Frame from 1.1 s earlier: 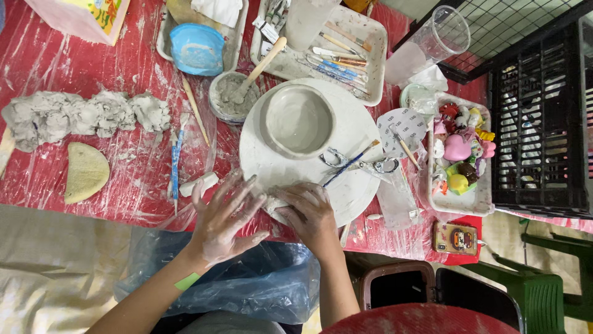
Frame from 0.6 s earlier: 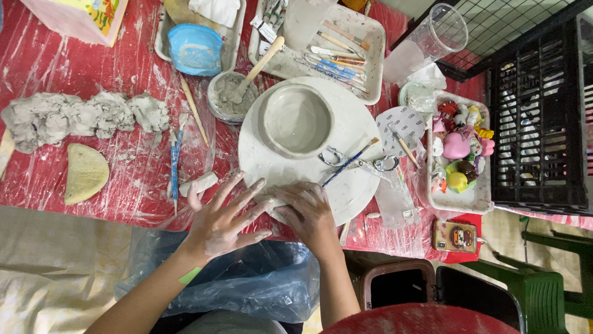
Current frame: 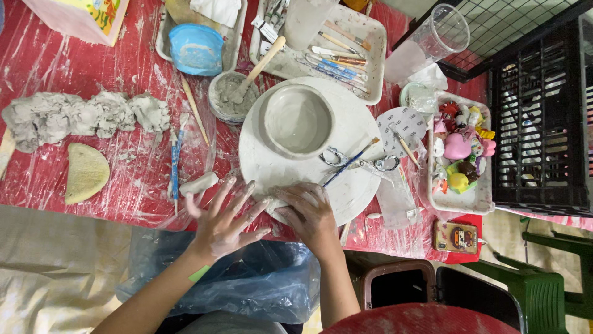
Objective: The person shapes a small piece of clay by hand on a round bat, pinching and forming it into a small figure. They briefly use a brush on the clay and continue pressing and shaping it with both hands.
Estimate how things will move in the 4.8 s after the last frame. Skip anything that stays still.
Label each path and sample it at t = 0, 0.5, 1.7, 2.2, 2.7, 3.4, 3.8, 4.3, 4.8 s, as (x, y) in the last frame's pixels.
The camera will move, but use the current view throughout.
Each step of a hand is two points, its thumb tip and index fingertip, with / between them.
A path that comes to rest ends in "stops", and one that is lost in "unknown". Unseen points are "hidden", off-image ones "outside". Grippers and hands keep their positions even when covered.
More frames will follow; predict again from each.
small grey clay figure: (276, 206) (276, 206) (278, 206) (276, 204) (288, 214) (285, 223) (284, 219) (284, 200) (279, 200)
left hand: (279, 228)/(276, 192) (280, 242)/(280, 196) (270, 234)/(278, 195) (265, 227)/(265, 190) (281, 230)/(271, 181) (275, 237)/(280, 189) (273, 232)/(274, 185) (264, 221)/(252, 188) (262, 207)/(254, 180)
right hand: (261, 199)/(263, 171) (259, 198)/(262, 169) (259, 196)/(261, 167) (264, 199)/(263, 172) (274, 203)/(276, 175) (265, 213)/(267, 196) (264, 211)/(266, 189) (266, 189)/(278, 161) (257, 189)/(265, 167)

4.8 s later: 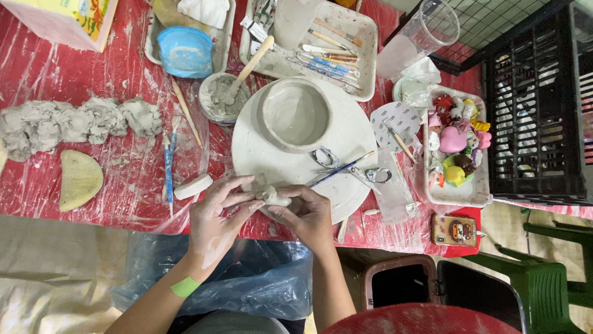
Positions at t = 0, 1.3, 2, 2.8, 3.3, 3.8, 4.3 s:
left hand: (256, 205)/(248, 178) (270, 206)/(272, 180) (264, 201)/(261, 167) (261, 202)/(257, 168) stops
right hand: (248, 186)/(256, 164) (257, 189)/(272, 125) (257, 168)/(264, 141) (256, 167)/(268, 142) (262, 173)/(279, 132) (268, 172)/(279, 145) (272, 171)/(284, 150)

